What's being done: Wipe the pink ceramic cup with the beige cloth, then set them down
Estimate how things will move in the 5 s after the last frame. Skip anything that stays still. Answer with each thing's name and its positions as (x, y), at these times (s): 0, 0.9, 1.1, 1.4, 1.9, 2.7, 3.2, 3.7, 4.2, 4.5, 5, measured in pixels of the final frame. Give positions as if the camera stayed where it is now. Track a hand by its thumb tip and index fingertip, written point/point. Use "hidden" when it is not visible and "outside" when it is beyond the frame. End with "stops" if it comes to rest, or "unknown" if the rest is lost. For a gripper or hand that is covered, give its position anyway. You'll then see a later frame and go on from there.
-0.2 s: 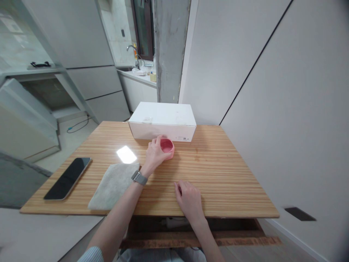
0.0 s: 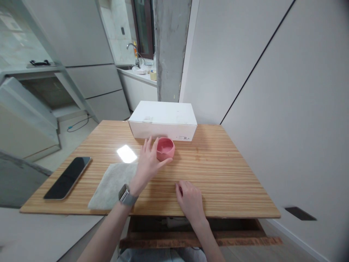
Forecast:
pink ceramic cup: (165, 148) (165, 148) (165, 148) (165, 148) (165, 148) (166, 152) (166, 154) (160, 164) (168, 153) (156, 163) (168, 155)
beige cloth: (113, 186) (144, 174) (172, 179) (182, 188) (181, 186) (170, 170) (175, 159) (170, 166) (179, 156) (166, 170) (177, 158)
left hand: (171, 159)/(159, 138) (141, 181)/(148, 180) (179, 201)/(182, 184) (178, 186)/(177, 165) (169, 159)/(160, 141) (165, 152)/(173, 154) (167, 157)/(166, 148) (163, 149)/(169, 151) (166, 154)/(171, 149) (159, 147)/(170, 153) (166, 152)/(171, 151)
right hand: (179, 184)/(179, 192) (175, 182)/(167, 180) (188, 174)/(174, 177) (185, 179)/(181, 178) (191, 178)/(187, 176) (173, 183)/(169, 162) (172, 169)/(167, 153) (170, 178)/(160, 164) (173, 166)/(167, 154) (166, 178)/(157, 166) (172, 166)/(166, 158)

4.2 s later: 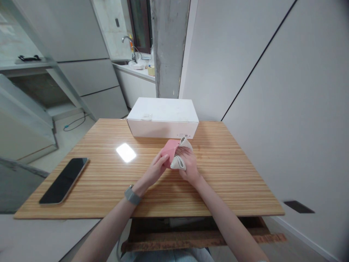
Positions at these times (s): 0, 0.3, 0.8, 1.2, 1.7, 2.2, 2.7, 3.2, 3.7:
pink ceramic cup: (170, 152) (158, 163) (169, 154) (161, 160) (173, 154) (165, 164) (165, 156) (168, 151) (168, 151)
beige cloth: (181, 156) (168, 171) (179, 157) (170, 171) (185, 156) (174, 169) (176, 164) (178, 159) (175, 159)
left hand: (167, 154)/(172, 148) (159, 146)/(171, 152) (167, 151)/(172, 150) (161, 147)/(169, 152) (169, 156)/(176, 151) (167, 150)/(172, 155) (162, 149)/(172, 149) (167, 151)/(170, 154) (166, 150)/(170, 156)
right hand: (175, 166)/(169, 154) (168, 178)/(158, 166) (174, 166)/(168, 158) (167, 180)/(161, 165) (181, 164)/(173, 155) (171, 178)/(164, 167) (172, 173)/(165, 161) (175, 162)/(170, 169) (171, 164)/(165, 167)

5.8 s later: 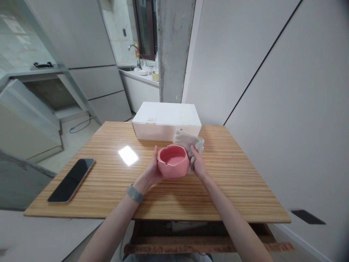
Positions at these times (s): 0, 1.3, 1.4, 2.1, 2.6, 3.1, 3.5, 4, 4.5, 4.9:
pink ceramic cup: (173, 162) (172, 160) (172, 157) (174, 159) (175, 156) (174, 158) (171, 153) (175, 158) (178, 157) (175, 159)
beige cloth: (189, 144) (185, 149) (185, 149) (186, 149) (187, 149) (184, 149) (184, 150) (185, 149) (193, 149) (190, 150)
left hand: (159, 148)/(175, 151) (163, 151)/(168, 157) (163, 152)/(166, 156) (166, 154)/(171, 156) (166, 152)/(172, 154) (165, 152)/(168, 157) (166, 152)/(170, 151) (166, 153)/(168, 158) (168, 154)/(173, 155) (165, 154)/(169, 157)
right hand: (190, 144)/(186, 143) (186, 147)/(181, 145) (185, 150)/(182, 145) (187, 149)/(182, 146) (190, 151)/(186, 147) (186, 152)/(182, 148) (186, 156)/(184, 150) (187, 152)/(183, 148) (194, 151)/(189, 147) (191, 151)/(186, 147)

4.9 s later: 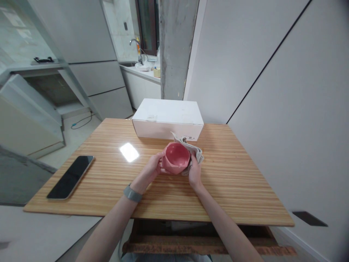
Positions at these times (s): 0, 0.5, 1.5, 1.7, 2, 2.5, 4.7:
beige cloth: (192, 149) (190, 149) (190, 149) (188, 149) (185, 150) (190, 150) (175, 163)
left hand: (166, 153)/(170, 156) (170, 157)/(174, 153) (168, 153)/(174, 154) (170, 154)/(174, 156) (169, 153)/(171, 149) (170, 156)/(173, 159) unknown
right hand: (192, 151)/(187, 146) (192, 154)/(189, 148) (196, 151)/(190, 148) (193, 150)/(187, 148) (189, 154)/(186, 149) (195, 151)/(189, 146) (170, 173)/(164, 157)

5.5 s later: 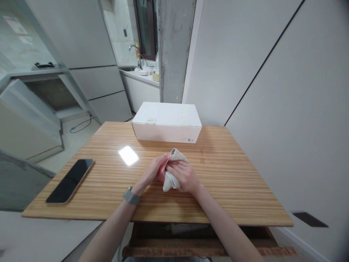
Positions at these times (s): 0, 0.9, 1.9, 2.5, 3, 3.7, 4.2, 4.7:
pink ceramic cup: (162, 168) (165, 157) (175, 160) (177, 156) (173, 156) (176, 161) (179, 159) (171, 155)
beige cloth: (173, 172) (177, 162) (189, 147) (193, 154) (190, 157) (191, 153) (196, 152) (189, 155)
left hand: (167, 154)/(171, 157) (170, 158)/(165, 158) (171, 162)/(173, 151) (175, 161)/(169, 146) (178, 164)/(163, 147) (179, 168)/(169, 147) (179, 166)/(171, 146) (179, 163)/(162, 143)
right hand: (171, 182)/(164, 167) (170, 175)/(166, 158) (191, 148)/(183, 147) (194, 150)/(186, 147) (190, 153)/(185, 148) (190, 151)/(182, 150) (198, 151)/(191, 147) (193, 152)/(183, 148)

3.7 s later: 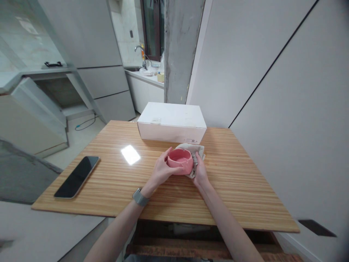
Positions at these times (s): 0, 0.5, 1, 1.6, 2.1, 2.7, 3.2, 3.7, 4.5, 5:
pink ceramic cup: (180, 161) (183, 159) (176, 155) (181, 159) (178, 156) (175, 153) (203, 154) (214, 155) (231, 157) (231, 157)
beige cloth: (195, 154) (199, 154) (193, 156) (198, 154) (181, 160) (227, 193) (238, 198) (244, 192) stops
left hand: (183, 169)/(173, 147) (183, 167)/(175, 146) (183, 164)/(167, 144) (185, 169)/(171, 144) unknown
right hand: (194, 152)/(186, 150) (202, 152)/(195, 148) (197, 153)/(187, 149) (202, 153)/(194, 149) (177, 174)/(174, 160) (233, 179)/(225, 187) (249, 187)/(250, 178) (255, 182)/(256, 176) (257, 181)/(255, 177) (188, 183)/(189, 189)

